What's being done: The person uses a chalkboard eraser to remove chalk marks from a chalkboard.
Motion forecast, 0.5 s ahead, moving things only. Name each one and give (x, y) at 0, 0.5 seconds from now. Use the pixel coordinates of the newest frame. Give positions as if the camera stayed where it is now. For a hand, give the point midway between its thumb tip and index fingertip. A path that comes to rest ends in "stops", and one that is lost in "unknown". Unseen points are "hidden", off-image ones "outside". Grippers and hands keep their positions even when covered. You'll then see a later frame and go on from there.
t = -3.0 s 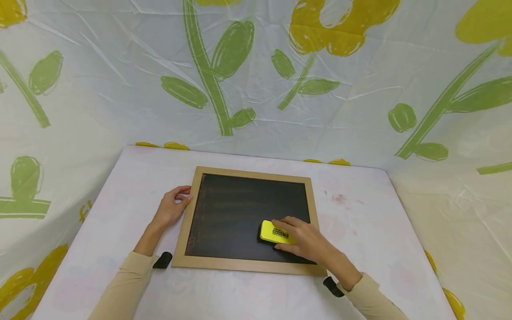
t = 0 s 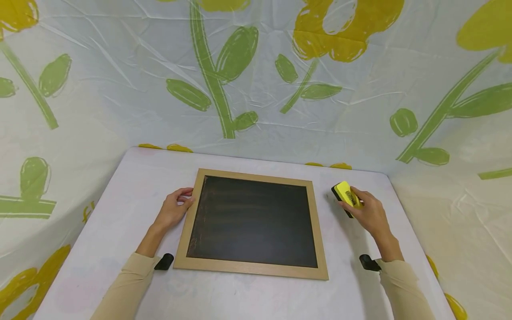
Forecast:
yellow chalkboard eraser: (346, 197) (357, 203)
right hand: (355, 197) (365, 201)

